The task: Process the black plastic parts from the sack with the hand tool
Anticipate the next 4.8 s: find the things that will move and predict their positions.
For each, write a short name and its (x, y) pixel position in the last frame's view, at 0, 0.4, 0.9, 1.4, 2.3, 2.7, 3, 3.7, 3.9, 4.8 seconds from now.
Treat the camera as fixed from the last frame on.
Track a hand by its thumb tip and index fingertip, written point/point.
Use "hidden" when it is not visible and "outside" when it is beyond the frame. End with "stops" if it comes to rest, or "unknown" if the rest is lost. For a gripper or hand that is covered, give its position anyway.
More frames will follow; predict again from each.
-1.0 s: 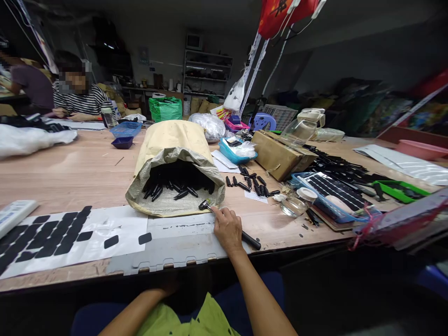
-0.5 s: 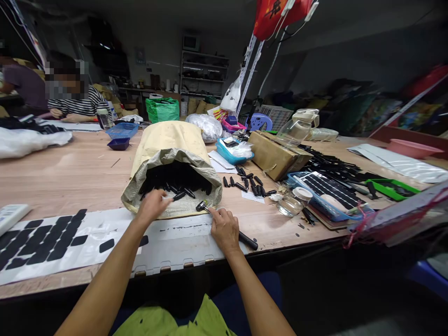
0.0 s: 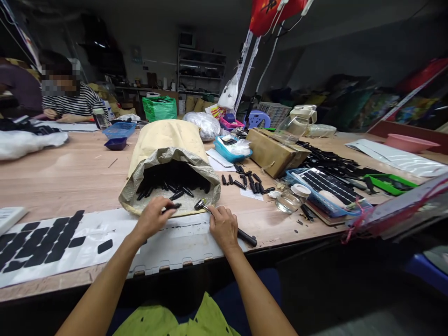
small hammer with black handle: (227, 224) (225, 229) (208, 243) (217, 237) (223, 218) (223, 217) (223, 218) (223, 217) (217, 224) (212, 231)
black plastic part: (172, 206) (178, 224) (175, 223) (178, 224) hidden hidden hidden hidden hidden hidden
left hand: (173, 209)/(172, 208) (179, 226)/(180, 221) stops
right hand: (213, 215)/(208, 208) (213, 216)/(208, 207) (197, 230)/(187, 221) (205, 224)/(198, 215) (210, 206)/(206, 201) (210, 207)/(206, 201) (210, 207)/(206, 201) (211, 206)/(206, 200) (207, 212)/(201, 205) (200, 226)/(194, 218)

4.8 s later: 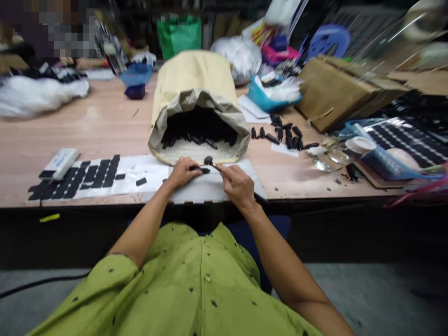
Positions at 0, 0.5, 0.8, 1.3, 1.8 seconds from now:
small hammer with black handle: (235, 180) (248, 171) (245, 171) stops
right hand: (224, 175)/(218, 168) (235, 162)/(230, 158) stops

